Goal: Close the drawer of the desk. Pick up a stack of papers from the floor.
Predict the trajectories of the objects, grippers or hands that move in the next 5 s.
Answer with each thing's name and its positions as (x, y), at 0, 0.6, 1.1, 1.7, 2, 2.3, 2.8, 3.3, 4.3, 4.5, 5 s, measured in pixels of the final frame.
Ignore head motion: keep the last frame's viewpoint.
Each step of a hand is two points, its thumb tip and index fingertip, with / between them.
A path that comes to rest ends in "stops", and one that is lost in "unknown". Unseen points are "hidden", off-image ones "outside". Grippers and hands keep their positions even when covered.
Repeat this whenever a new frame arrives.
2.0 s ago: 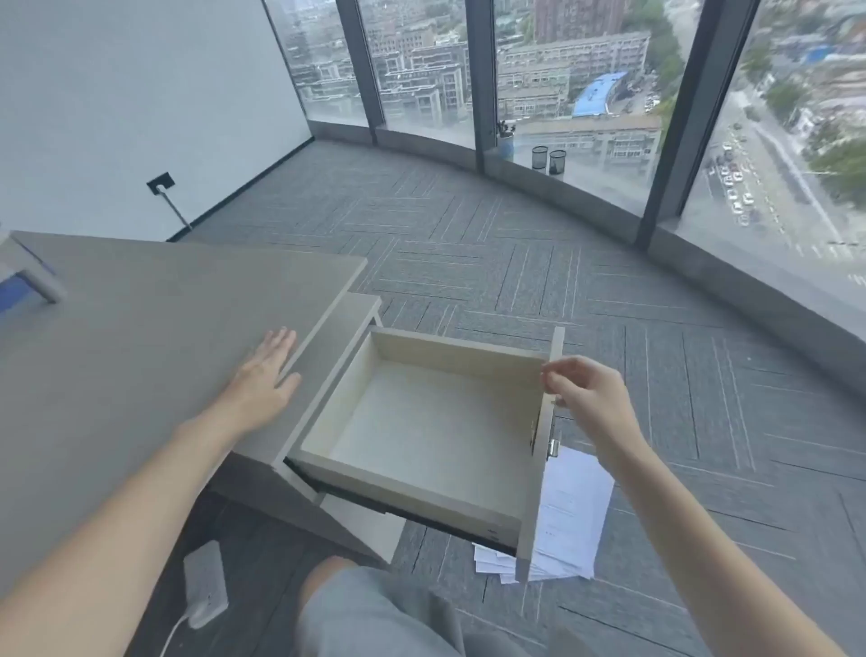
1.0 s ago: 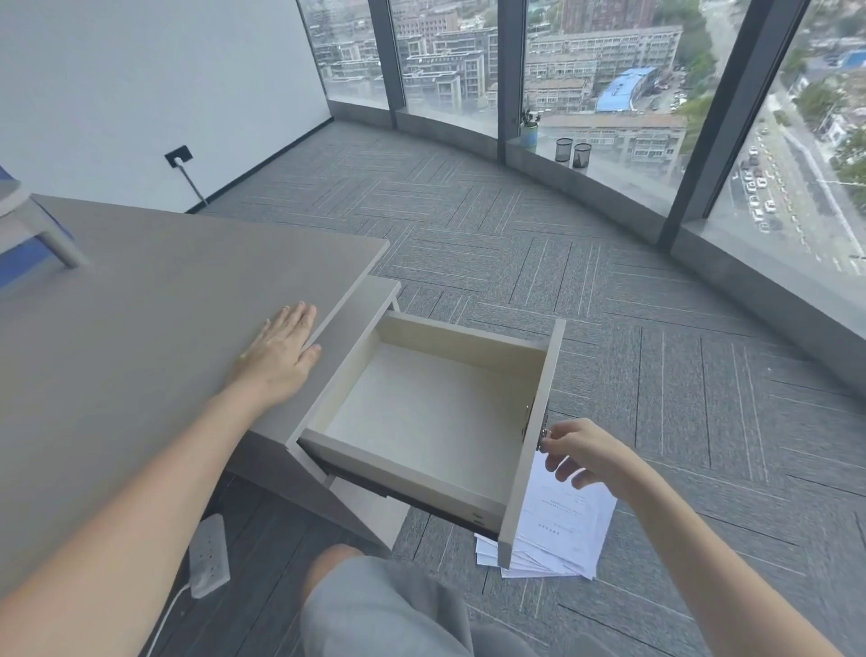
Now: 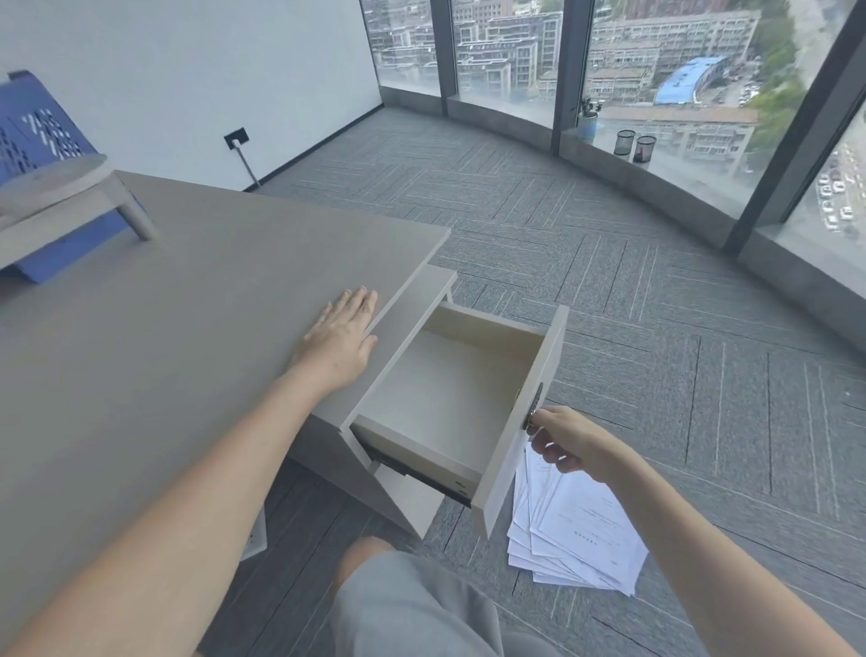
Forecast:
light grey desk drawer: (464, 404) (443, 392) (430, 382) (417, 372) (412, 365) stops
left hand: (369, 330)/(367, 286) (368, 330)/(368, 287) (367, 330)/(368, 286) (369, 332)/(368, 286) (369, 330)/(368, 285) (370, 331)/(369, 287) (370, 331)/(368, 285) (369, 331)/(369, 285) (511, 334)/(527, 322) (542, 336)/(555, 324) (570, 358)/(579, 350)
right hand: (538, 426)/(533, 437) (486, 404)/(484, 415) (452, 393)/(449, 399) (423, 383)/(422, 388) (417, 381)/(413, 383) (415, 381)/(413, 381) (421, 381)/(414, 391) (429, 382)/(422, 377) (629, 398)/(614, 387) (678, 407)/(663, 396) (736, 432)/(722, 427)

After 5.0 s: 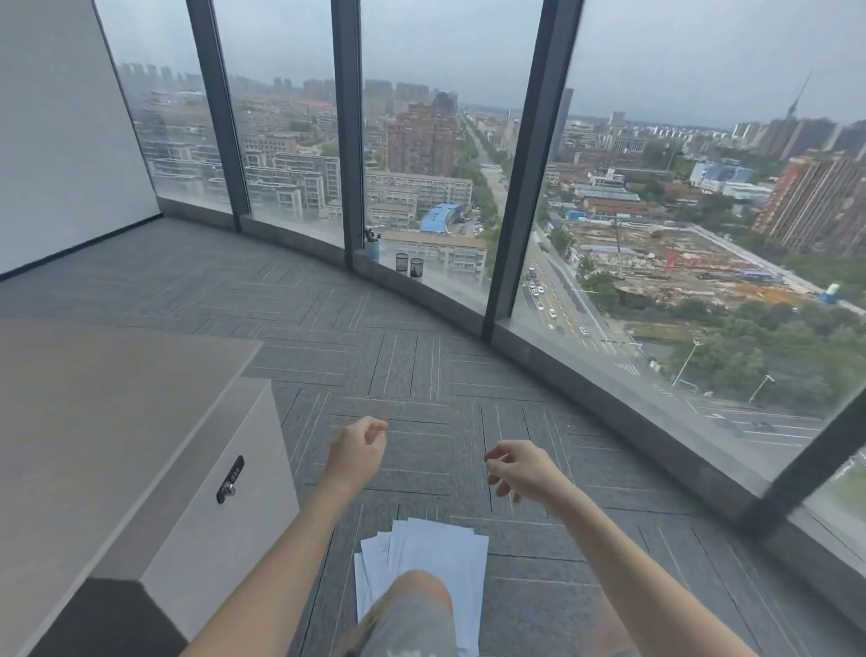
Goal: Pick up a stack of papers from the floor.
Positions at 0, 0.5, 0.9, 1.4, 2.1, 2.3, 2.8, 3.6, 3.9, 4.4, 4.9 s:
stack of white printed papers: (426, 566) (426, 566) (426, 566) (426, 566) (426, 566) (426, 566) (426, 566) (426, 566) (419, 566) (421, 566) (418, 488)
left hand: (380, 438)/(387, 430) (398, 451)/(403, 448) (391, 468)/(396, 465) (377, 515)/(379, 514) (367, 573)/(361, 573) (363, 587)/(351, 586) (371, 595)/(368, 590) (387, 599)/(372, 603) (390, 593)/(384, 587) (397, 597)/(398, 598) (392, 516)/(395, 512)
right hand: (494, 464)/(487, 463) (503, 461)/(493, 462) (492, 453)/(475, 451) (474, 502)/(464, 502) (467, 570)/(473, 572) (476, 580)/(486, 589) (474, 580)/(472, 581) (454, 583)/(459, 585) (453, 584)/(458, 582) (454, 578)/(457, 580) (448, 505)/(449, 507)

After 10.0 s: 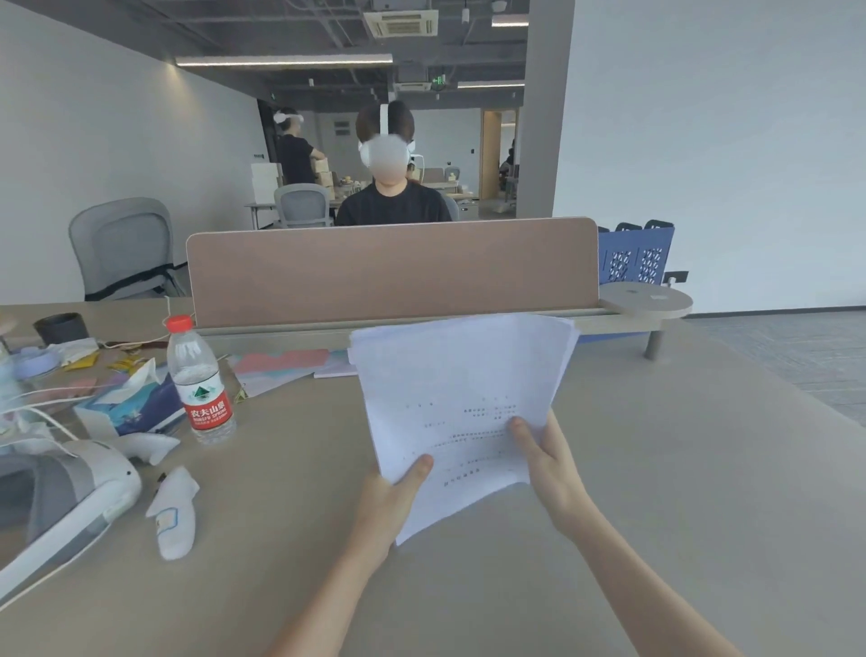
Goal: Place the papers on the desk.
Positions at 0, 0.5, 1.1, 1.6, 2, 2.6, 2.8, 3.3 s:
stack of white printed papers: (460, 413) (459, 405) (520, 415) (547, 404) (619, 421) (709, 427) (720, 428) (733, 421)
left hand: (429, 453)/(425, 448) (433, 463)/(433, 456) (495, 470)/(494, 449) (526, 474)/(525, 462) (577, 419)/(594, 430) (642, 426)/(650, 436) (656, 419)/(654, 416) (683, 414)/(669, 398)
right hand: (516, 413)/(512, 394) (525, 415)/(514, 397) (593, 417)/(586, 395) (614, 452)/(614, 459) (705, 456)/(675, 427) (792, 460)/(758, 429) (797, 443)/(771, 423) (817, 427)/(781, 413)

